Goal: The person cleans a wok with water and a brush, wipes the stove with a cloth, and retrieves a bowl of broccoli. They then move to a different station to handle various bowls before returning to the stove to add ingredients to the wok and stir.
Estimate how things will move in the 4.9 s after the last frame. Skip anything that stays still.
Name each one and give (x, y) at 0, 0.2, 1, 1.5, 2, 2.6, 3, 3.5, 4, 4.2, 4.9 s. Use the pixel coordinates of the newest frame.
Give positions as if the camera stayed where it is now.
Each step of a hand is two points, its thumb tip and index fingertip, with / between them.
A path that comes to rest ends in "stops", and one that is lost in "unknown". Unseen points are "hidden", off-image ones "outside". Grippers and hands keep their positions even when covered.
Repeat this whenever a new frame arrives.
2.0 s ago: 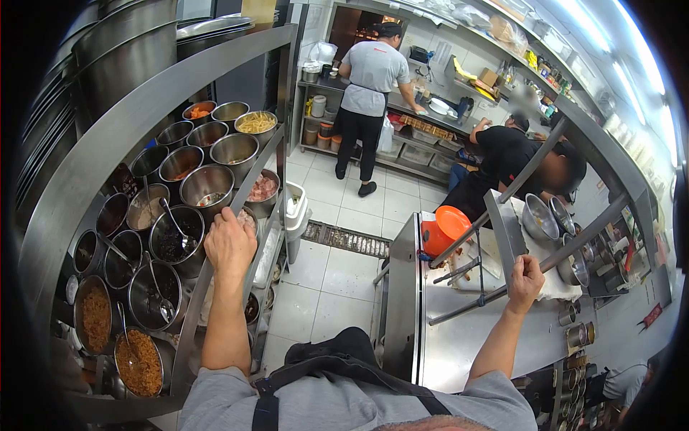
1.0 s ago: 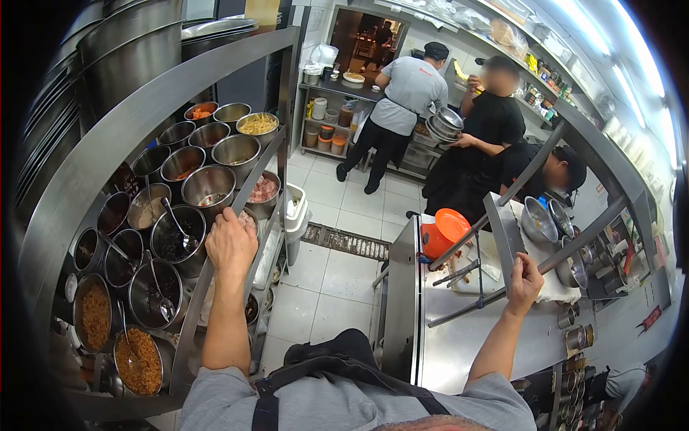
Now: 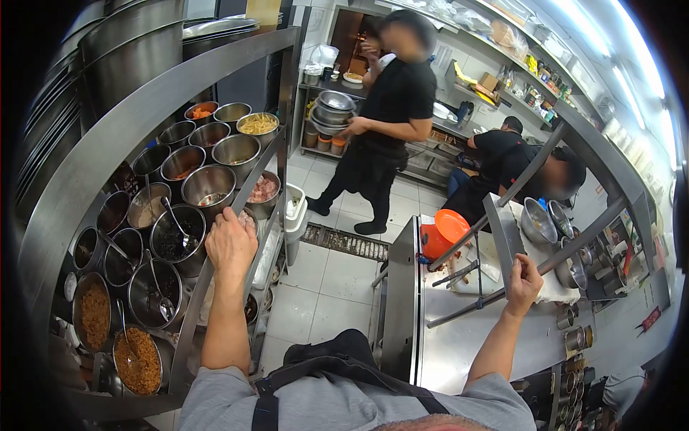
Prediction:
right hand: (519, 261)/(518, 256) (517, 263)/(518, 257) (519, 260)/(518, 256) (520, 259)/(517, 257) (520, 259)/(520, 258) (485, 417)/(513, 376) outside/(521, 415) outside/(515, 429) outside (473, 332)/(522, 279) (496, 187)/(502, 190)

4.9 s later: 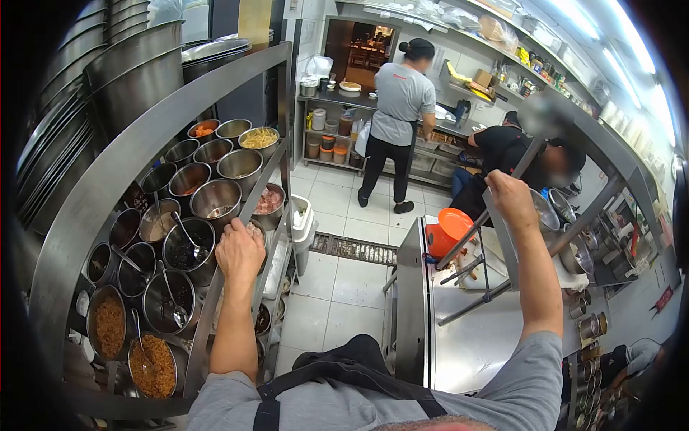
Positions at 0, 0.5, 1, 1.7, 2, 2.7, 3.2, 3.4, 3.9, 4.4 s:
right hand: (491, 179)/(497, 182) (481, 190)/(488, 191) (482, 187)/(489, 188) (468, 200)/(472, 192) (469, 197)/(474, 191) stops

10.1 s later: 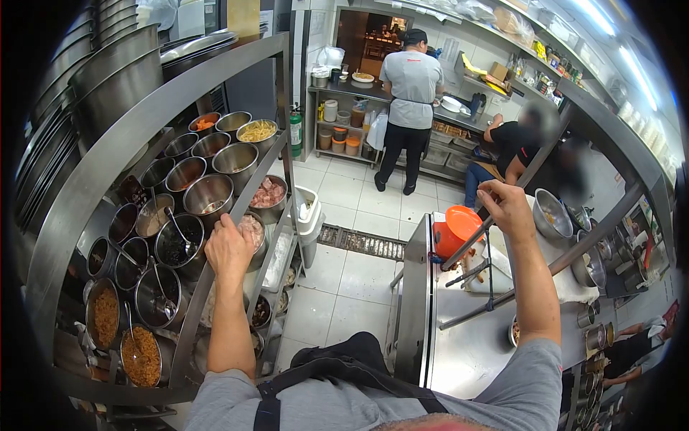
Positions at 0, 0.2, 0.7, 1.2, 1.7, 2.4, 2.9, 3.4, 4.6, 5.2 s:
right hand: (482, 193)/(483, 188) (482, 193)/(483, 189) (482, 193)/(484, 189) (482, 192)/(484, 188) (483, 193)/(484, 187) (484, 192)/(485, 188) (484, 192)/(485, 187) (484, 192)/(486, 187) (498, 194)/(500, 196) (498, 197)/(500, 198)

